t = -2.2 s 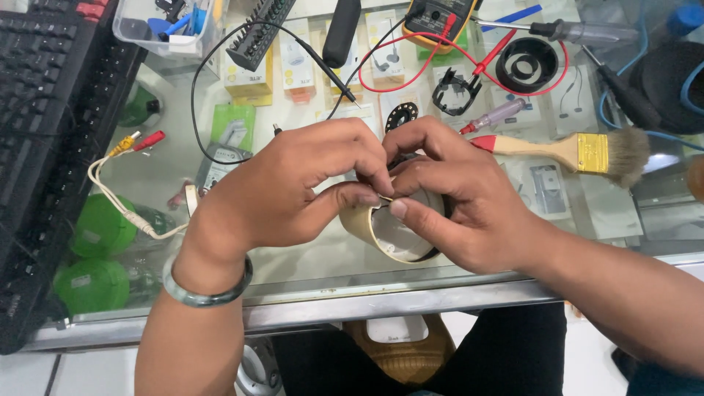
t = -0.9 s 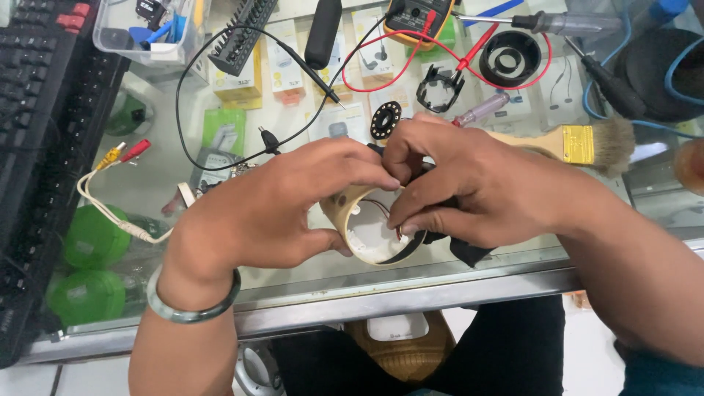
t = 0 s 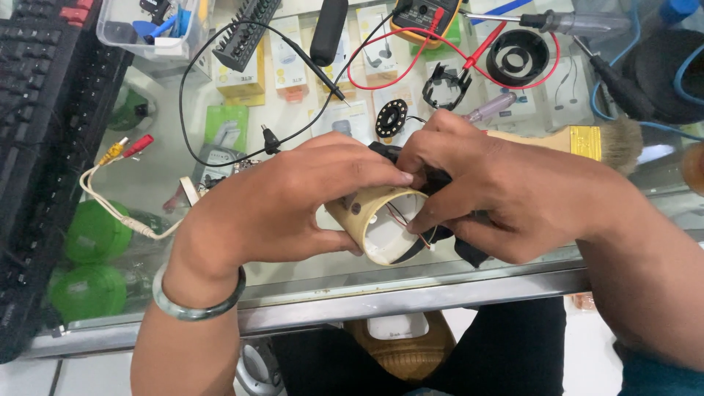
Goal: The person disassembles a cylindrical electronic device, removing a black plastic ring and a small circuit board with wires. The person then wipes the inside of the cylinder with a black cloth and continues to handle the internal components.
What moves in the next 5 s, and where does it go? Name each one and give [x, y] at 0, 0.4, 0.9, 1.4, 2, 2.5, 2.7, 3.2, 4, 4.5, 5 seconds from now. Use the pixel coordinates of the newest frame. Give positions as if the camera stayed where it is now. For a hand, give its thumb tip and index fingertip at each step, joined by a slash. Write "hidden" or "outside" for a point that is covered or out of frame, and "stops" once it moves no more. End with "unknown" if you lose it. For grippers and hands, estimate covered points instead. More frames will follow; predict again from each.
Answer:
cream cylindrical camera housing: [381, 221] [380, 204] [375, 190] [379, 172] [367, 161] [387, 160] [371, 164] [367, 185] [359, 167] [342, 139] [348, 144]
black LED ring board: [391, 118] [391, 118] [391, 118] [391, 118] [391, 118] [391, 118] [391, 118] [391, 118] [392, 116] [415, 77] [404, 110]
left hand: [372, 251]/[404, 184] [379, 221]/[396, 173] [378, 210]/[385, 159] [387, 199]/[374, 137] [377, 193]/[354, 134] [373, 189]/[389, 125] [361, 206]/[378, 135] [355, 170]/[359, 170] [359, 150]/[357, 153] [335, 117]/[335, 116] [346, 125]/[345, 122]
right hand: [450, 212]/[409, 241] [424, 243]/[425, 203] [412, 191]/[390, 199] [438, 141]/[423, 148] [431, 163]/[416, 152] [418, 164]/[405, 152] [399, 154]/[390, 144] [375, 178]/[364, 164] [397, 137]/[388, 117] [413, 102]/[420, 77] [409, 142]/[418, 100]

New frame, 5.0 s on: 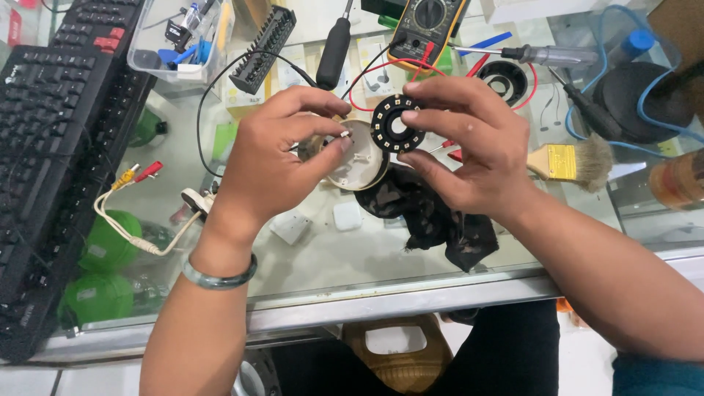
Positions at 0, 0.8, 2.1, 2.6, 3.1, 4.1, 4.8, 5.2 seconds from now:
cream cylindrical camera housing: [350, 155] [363, 172] [366, 174] [277, 104] [220, 91] [212, 78] [279, 126] [346, 172]
black LED ring board: [397, 124] [407, 95] hidden [424, 143] [348, 160] [250, 182] [295, 175] hidden
small square circuit board: hidden hidden hidden [247, 186] [247, 186] hidden [349, 164] [394, 145]
left hand: [348, 138]/[347, 136] [364, 149]/[364, 149] [357, 143]/[367, 145] [214, 68]/[240, 64] [154, 52]/[160, 92] [151, 50]/[183, 39] [256, 86]/[270, 87] [345, 147]/[353, 141]
right hand: [403, 153]/[410, 117] [427, 118]/[409, 88] [392, 159]/[394, 146] [434, 110]/[450, 104] [402, 157]/[420, 138] [259, 195]/[274, 181] [360, 182]/[358, 140] [393, 171]/[393, 126]

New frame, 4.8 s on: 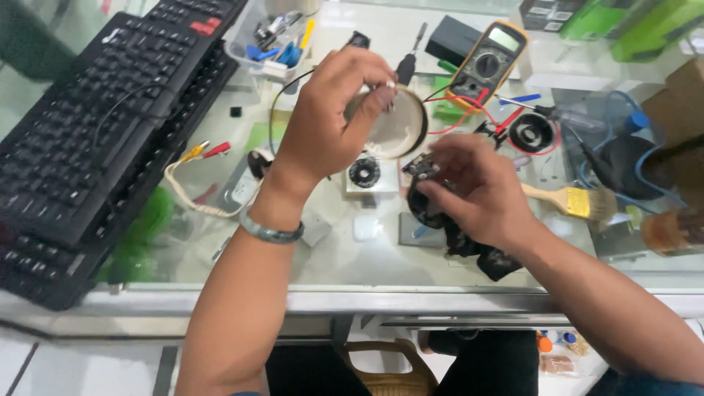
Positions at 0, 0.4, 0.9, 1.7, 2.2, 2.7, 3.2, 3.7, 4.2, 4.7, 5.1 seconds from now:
cream cylindrical camera housing: [391, 123] [424, 173] [434, 180] [428, 188] [428, 189] [430, 189] [431, 189] [431, 185] [431, 186] stops
small square circuit board: [420, 168] [459, 158] [461, 164] [449, 177] [449, 178] [454, 175] [477, 167] [462, 164] [459, 169] [467, 170] [455, 169]
left hand: [387, 88]/[388, 91] [426, 152]/[433, 149] [440, 156]/[446, 158] [435, 167]/[439, 166] [436, 167]/[439, 169] [438, 167]/[440, 168] [436, 167]/[440, 168] [435, 162]/[439, 163] [436, 160]/[440, 164] [437, 175]/[441, 178] [440, 181]/[443, 182]
right hand: [420, 187]/[430, 149] [453, 181]/[456, 144] [450, 189]/[460, 147] [439, 192]/[447, 163] [435, 193]/[443, 169] [440, 190]/[452, 166] [451, 174]/[473, 156] [448, 188]/[466, 146] [453, 182]/[453, 160] [476, 169]/[465, 175] [487, 170]/[459, 175]

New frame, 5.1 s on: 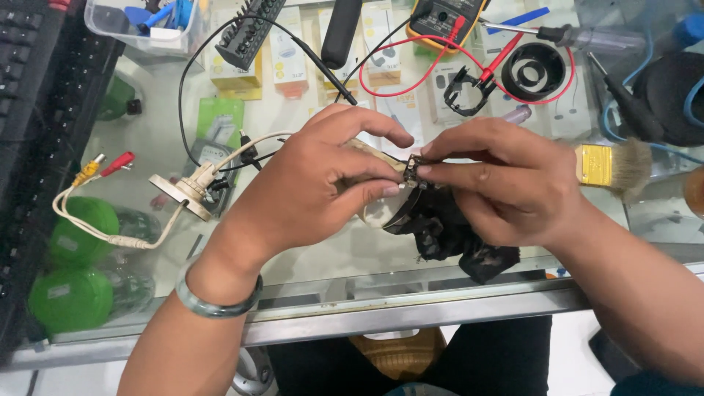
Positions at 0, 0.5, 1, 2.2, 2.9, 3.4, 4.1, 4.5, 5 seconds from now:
cream cylindrical camera housing: [381, 198] [382, 199] [384, 200] [389, 197] [394, 206] [394, 208] [393, 208] [392, 206] [356, 142]
small square circuit board: [415, 171] [419, 177] [419, 174] [427, 156] [430, 167] [434, 162] [429, 166] [430, 164] [421, 164]
left hand: [397, 186]/[403, 186] [398, 181]/[404, 183] [403, 180]/[401, 185] [408, 166]/[404, 162] [413, 165]/[412, 157] [410, 158]/[408, 154] [409, 157]/[410, 153] [408, 161]/[406, 157] [392, 198]/[418, 188]
right hand: [461, 164]/[423, 175] [451, 163]/[424, 181] [472, 153]/[423, 176] [438, 168]/[443, 143] [439, 181]/[428, 152] [452, 170]/[426, 154] [443, 178]/[421, 150] [442, 177]/[420, 150] [440, 182]/[417, 144]

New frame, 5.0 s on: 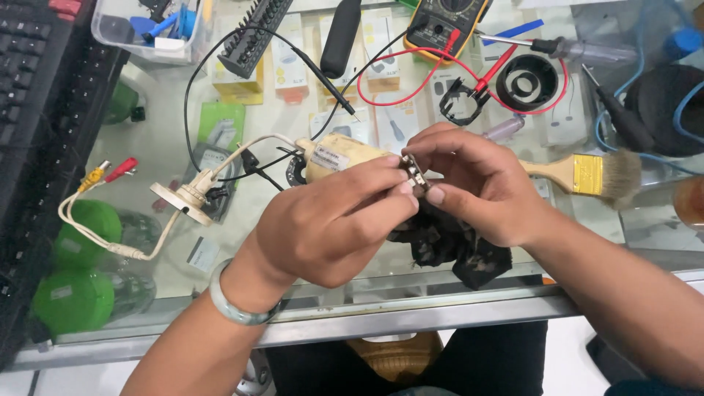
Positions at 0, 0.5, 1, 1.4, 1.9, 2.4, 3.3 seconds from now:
left hand: [385, 208]/[410, 199] [386, 221]/[410, 208] [392, 218]/[412, 210] [374, 210]/[407, 202] [391, 192]/[400, 175] [392, 193]/[405, 178] [390, 197]/[408, 184]

